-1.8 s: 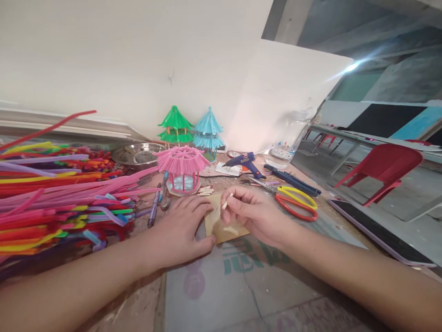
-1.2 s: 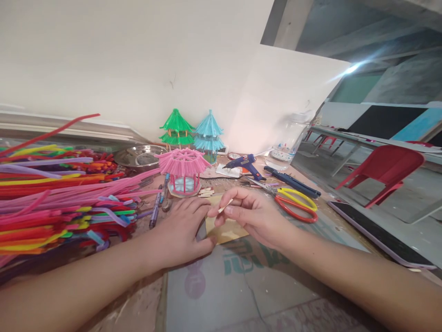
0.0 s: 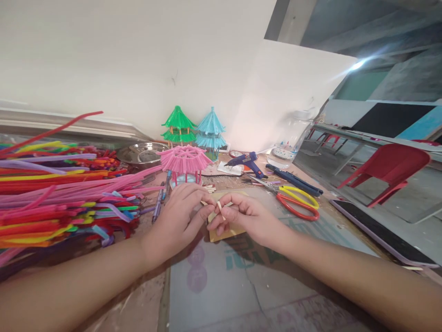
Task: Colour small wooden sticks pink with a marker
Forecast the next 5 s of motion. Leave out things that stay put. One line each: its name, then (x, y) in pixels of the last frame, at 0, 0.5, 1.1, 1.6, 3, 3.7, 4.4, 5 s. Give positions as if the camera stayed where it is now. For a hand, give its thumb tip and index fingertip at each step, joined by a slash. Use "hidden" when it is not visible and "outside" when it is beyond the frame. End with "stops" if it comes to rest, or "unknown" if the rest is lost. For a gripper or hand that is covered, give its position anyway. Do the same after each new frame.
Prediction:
small wooden stick: (220, 207) (219, 211) (227, 202) (225, 210) (224, 224) (233, 195) (232, 195) (233, 201)
left hand: (211, 204)/(213, 210) (216, 210)/(213, 210) (214, 226)/(216, 207) (216, 231)/(214, 204) (213, 232)/(212, 204) stops
right hand: (220, 210)/(217, 214) (215, 215)/(218, 216) (223, 198)/(222, 198) (222, 205)/(220, 210) (228, 214)/(226, 219) (233, 195)/(233, 201) (236, 193)/(231, 196) (235, 201)/(232, 204)

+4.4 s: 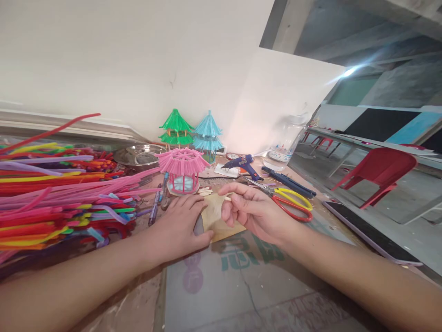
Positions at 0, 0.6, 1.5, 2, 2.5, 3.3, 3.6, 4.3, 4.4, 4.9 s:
small wooden stick: (227, 197) (228, 203) (226, 207) (223, 203) (216, 220) (214, 216) (223, 202) (227, 206) stops
right hand: (231, 195)/(226, 198) (230, 203)/(228, 206) (225, 206)/(223, 210) (220, 204)/(217, 200) (213, 215)/(214, 222) (213, 215)/(215, 221) (217, 203)/(223, 202) (227, 201)/(226, 206) stops

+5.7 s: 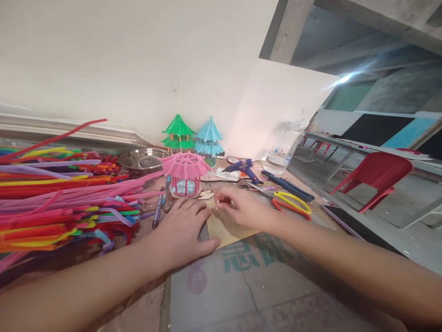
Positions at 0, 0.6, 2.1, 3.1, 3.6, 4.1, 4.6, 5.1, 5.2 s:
small wooden stick: (218, 206) (219, 209) hidden hidden hidden hidden hidden (218, 221) (217, 221)
tan sandpaper sheet: (231, 226) (235, 228) (225, 232) (223, 231) (228, 215) (228, 215) (229, 205) (227, 227) (226, 229)
left hand: (218, 242)/(213, 215) (208, 221)/(215, 225) (220, 245)/(221, 214) (218, 246)/(222, 214) (216, 248)/(220, 215) (216, 249)/(219, 215) (220, 249)/(219, 216) (220, 241)/(216, 218) (219, 242)/(217, 218)
right hand: (221, 205)/(217, 206) (220, 207)/(219, 210) (215, 224)/(215, 230) (212, 226)/(210, 232) (213, 233)/(214, 241) (213, 234)/(215, 243) (212, 222)/(211, 229) (221, 215)/(219, 222) (218, 218)/(217, 224)

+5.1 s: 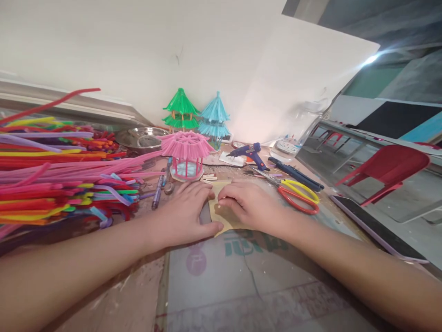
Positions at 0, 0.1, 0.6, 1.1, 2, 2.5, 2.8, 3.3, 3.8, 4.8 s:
small wooden stick: (219, 205) (218, 205) hidden hidden (226, 195) (225, 196) (225, 198) (225, 193) (226, 192) (216, 214)
tan sandpaper sheet: (228, 211) (227, 213) (228, 200) (221, 216) (233, 214) (233, 214) (233, 214) (233, 214) (233, 214) (229, 202)
left hand: (219, 225)/(217, 202) (219, 226)/(217, 202) (217, 229)/(218, 201) (217, 228)/(218, 197) (215, 196)/(220, 202) (220, 201)/(219, 202) (219, 201)/(222, 202) (220, 199)/(222, 207) (222, 207)/(220, 197) (218, 225)/(215, 204)
right hand: (222, 199)/(219, 206) (219, 202)/(218, 208) (214, 214)/(216, 223) (210, 209)/(207, 211) (227, 186)/(224, 198) (223, 193)/(223, 199) (227, 194)/(222, 203) (219, 190)/(224, 196) (222, 187)/(223, 193) (216, 210)/(220, 219)

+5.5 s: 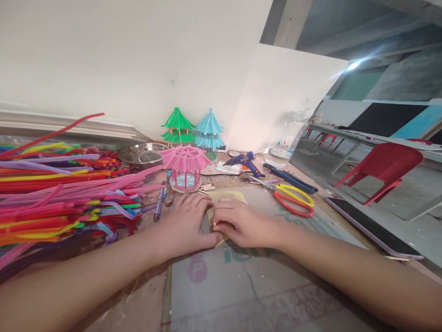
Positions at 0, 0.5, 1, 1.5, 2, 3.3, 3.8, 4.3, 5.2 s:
small wooden stick: (215, 224) (213, 204) (226, 197) (223, 202) (229, 188) (232, 191) (226, 199) (229, 196) (225, 195)
tan sandpaper sheet: (227, 208) (229, 221) stops
left hand: (215, 232)/(214, 212) (216, 233)/(214, 209) (215, 208)/(216, 208) (216, 208)/(217, 212) (212, 201)/(216, 206) (236, 206)/(237, 221) (230, 199)/(225, 215) (229, 197)/(224, 199) (217, 196)/(217, 205)
right hand: (213, 219)/(218, 227) (214, 209)/(218, 217) (225, 196)/(226, 209) (222, 201)/(219, 211) (230, 190)/(223, 196) (234, 194)/(229, 200) (228, 200)/(225, 207) (229, 199)/(224, 205) (221, 198)/(215, 197)

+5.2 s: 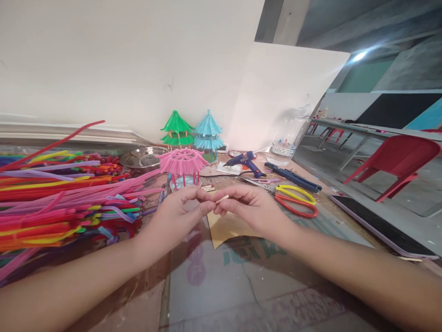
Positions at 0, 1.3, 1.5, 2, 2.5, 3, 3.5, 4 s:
small wooden stick: (222, 199) (215, 232) (215, 232) (218, 221) (223, 205) stops
left hand: (214, 200)/(215, 208) (220, 242)/(214, 215) (219, 243)/(214, 215) (219, 244)/(214, 215) (218, 242)/(215, 218) (218, 239)/(217, 215) (219, 239)/(220, 219) (218, 239)/(216, 219)
right hand: (217, 202)/(212, 201) (214, 224)/(217, 235) (214, 224)/(218, 235) (215, 222)/(218, 232) (223, 208)/(223, 206) (228, 200)/(222, 212) (224, 201)/(224, 211) (224, 202)/(225, 210)

